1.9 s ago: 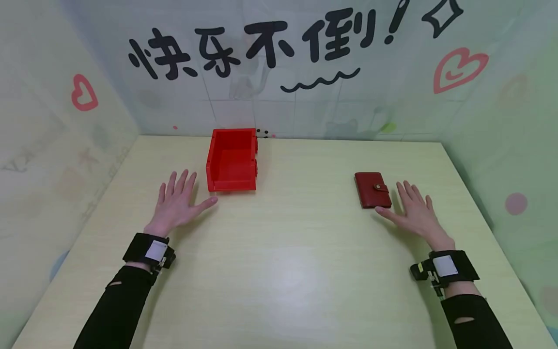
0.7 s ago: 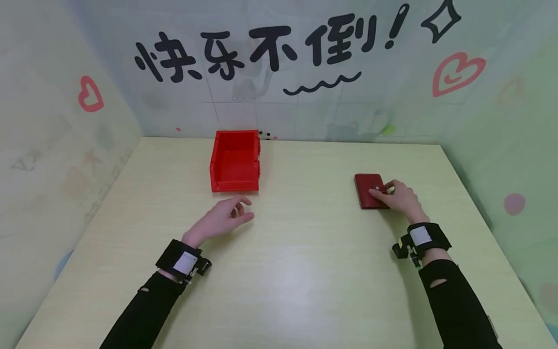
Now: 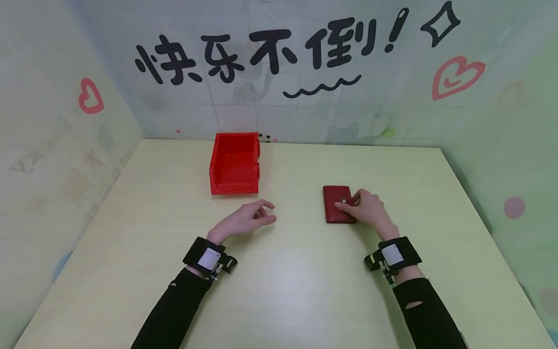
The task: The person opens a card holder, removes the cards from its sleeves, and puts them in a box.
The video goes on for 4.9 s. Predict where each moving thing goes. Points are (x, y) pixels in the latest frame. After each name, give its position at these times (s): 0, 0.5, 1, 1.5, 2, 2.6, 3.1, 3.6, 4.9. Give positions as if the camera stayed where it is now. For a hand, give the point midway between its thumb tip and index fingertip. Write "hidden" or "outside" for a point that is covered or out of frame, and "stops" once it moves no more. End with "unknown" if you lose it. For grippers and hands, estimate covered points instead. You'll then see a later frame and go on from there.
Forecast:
dark red card holder: (339, 205) (318, 214) (305, 221) (300, 223) (300, 224) (300, 223) (301, 223) (303, 223) (308, 224)
left hand: (271, 212) (280, 211) (288, 209) (290, 209) (291, 211) (293, 211) (293, 211) (296, 211) (305, 206)
right hand: (340, 203) (320, 211) (307, 218) (301, 220) (301, 223) (302, 220) (314, 217) (325, 214) (317, 214)

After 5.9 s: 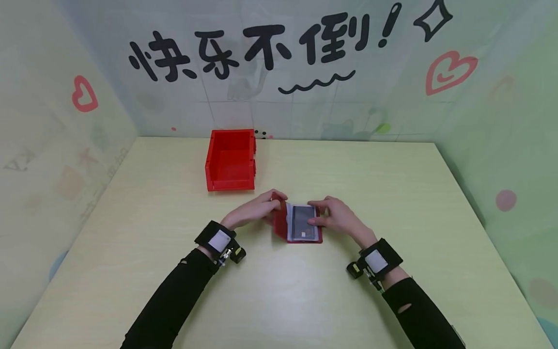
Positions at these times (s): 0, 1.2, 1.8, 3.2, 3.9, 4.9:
left hand: (280, 202) (272, 211) (286, 211) (289, 213) (288, 218) (287, 218)

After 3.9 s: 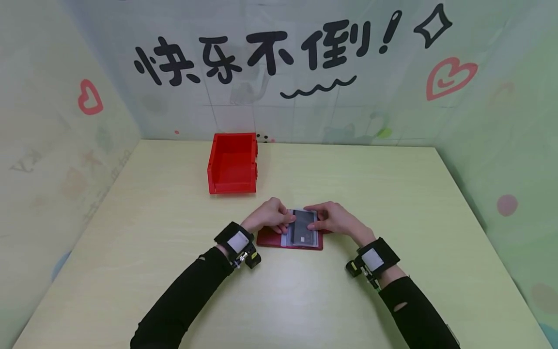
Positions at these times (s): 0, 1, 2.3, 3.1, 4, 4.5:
black chip card: (303, 228) (297, 227) (256, 204) (240, 164) (242, 172) (245, 170)
left hand: (289, 221) (289, 221) (252, 196) (230, 159) (237, 168) (243, 177)

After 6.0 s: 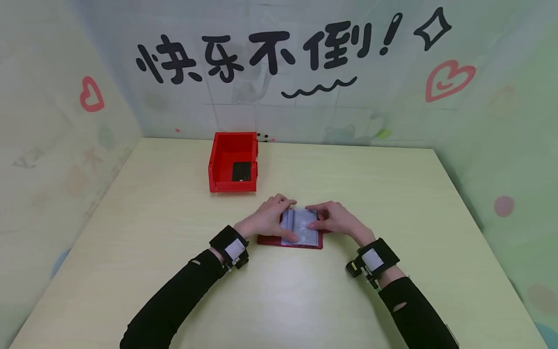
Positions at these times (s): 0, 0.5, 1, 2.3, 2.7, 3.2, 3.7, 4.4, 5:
left hand: (293, 218) (295, 220) (295, 220) (294, 206) (295, 204) (291, 203) (281, 206) (275, 209) (289, 210)

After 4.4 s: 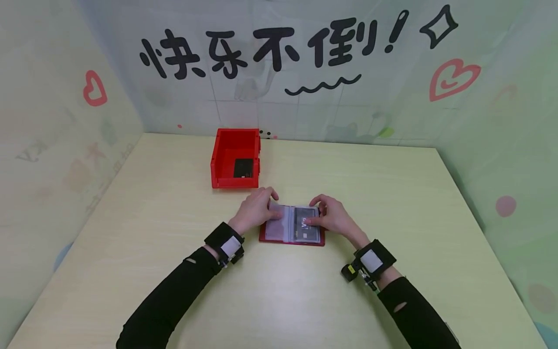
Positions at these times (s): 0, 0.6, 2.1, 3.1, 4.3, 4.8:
black VIP card: (306, 224) (306, 224) (305, 224) (295, 222) (272, 215) (249, 189)
left hand: (277, 206) (291, 208) (290, 213) (283, 213) (269, 209) (246, 183)

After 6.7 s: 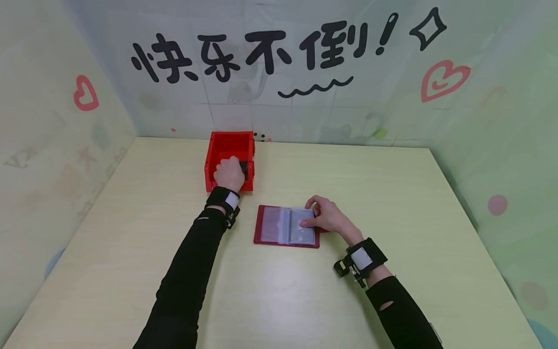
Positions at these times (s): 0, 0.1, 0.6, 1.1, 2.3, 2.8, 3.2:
left hand: (237, 170) (237, 171) (244, 167) (284, 221) (281, 209) (276, 210) (272, 208)
right hand: (299, 215) (300, 215) (300, 214) (302, 215) (289, 208) (291, 215) (299, 215)

